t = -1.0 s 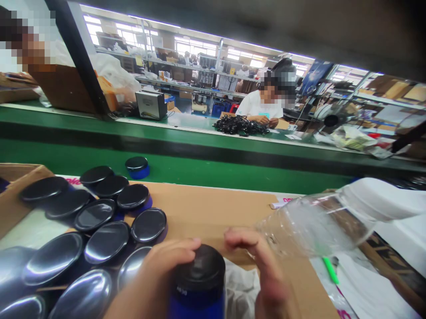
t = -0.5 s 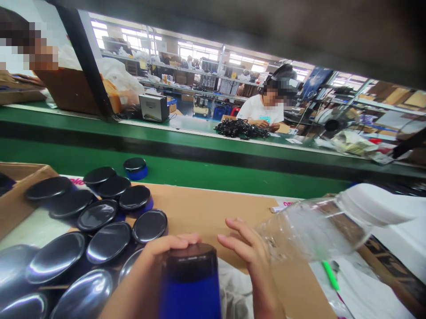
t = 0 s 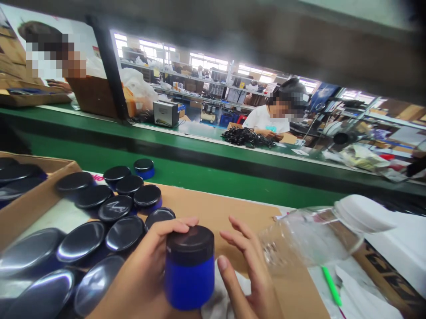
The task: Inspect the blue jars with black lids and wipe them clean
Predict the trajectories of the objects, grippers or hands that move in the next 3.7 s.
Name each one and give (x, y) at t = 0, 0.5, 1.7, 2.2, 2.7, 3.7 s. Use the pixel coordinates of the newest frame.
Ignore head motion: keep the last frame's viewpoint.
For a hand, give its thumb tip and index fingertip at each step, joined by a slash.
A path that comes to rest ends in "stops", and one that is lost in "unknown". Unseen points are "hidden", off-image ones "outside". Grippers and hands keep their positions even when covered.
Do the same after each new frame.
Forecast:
blue jar with black lid: (190, 268) (194, 268) (197, 286) (208, 279) (207, 273) (205, 272)
left hand: (197, 272)/(187, 233) (200, 288)/(196, 238) (201, 301)/(203, 249) (197, 302)/(198, 239) (194, 290)/(205, 240) unknown

